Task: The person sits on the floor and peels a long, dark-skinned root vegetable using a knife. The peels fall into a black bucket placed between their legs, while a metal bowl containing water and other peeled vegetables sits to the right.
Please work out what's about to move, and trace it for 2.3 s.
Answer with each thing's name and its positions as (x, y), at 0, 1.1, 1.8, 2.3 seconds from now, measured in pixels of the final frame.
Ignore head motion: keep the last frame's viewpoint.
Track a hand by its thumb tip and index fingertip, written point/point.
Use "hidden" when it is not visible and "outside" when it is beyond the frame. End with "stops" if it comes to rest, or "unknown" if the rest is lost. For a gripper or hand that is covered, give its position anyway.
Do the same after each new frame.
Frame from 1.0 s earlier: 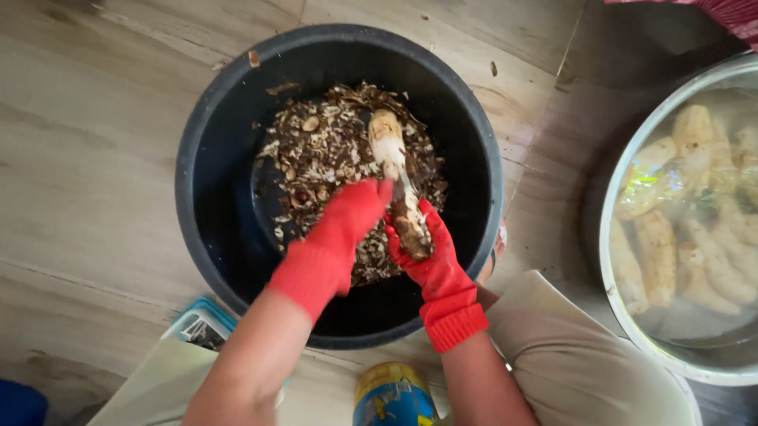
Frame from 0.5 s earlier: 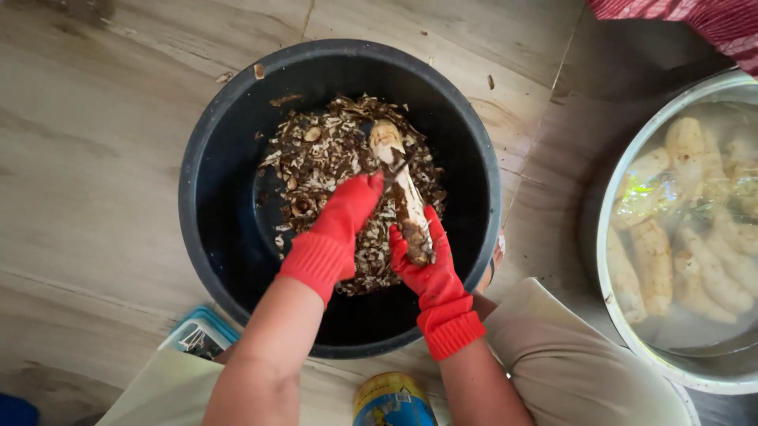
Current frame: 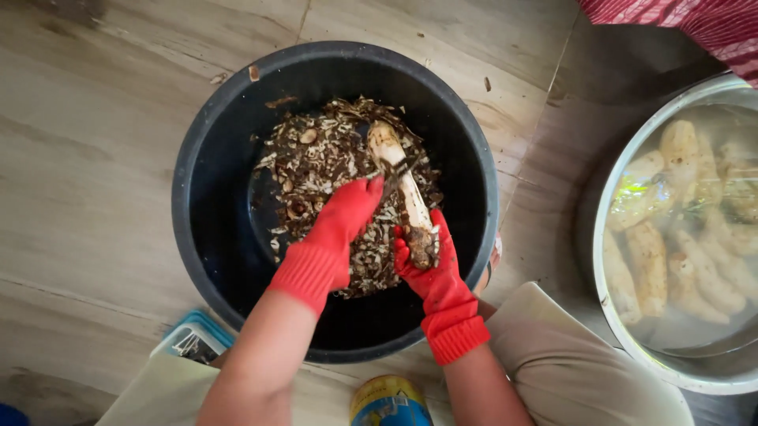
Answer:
long partly peeled root vegetable: (407, 193) (415, 185) (421, 182) (424, 183)
small metal peeling knife: (394, 175) (407, 210) (405, 189) (399, 161)
left hand: (385, 187)/(379, 213) (408, 212)/(401, 232) (391, 187)/(389, 201) (396, 169)/(389, 177)
right hand: (434, 216)/(405, 227) (449, 217)/(429, 220) (455, 212)/(428, 220) (461, 225)/(439, 216)

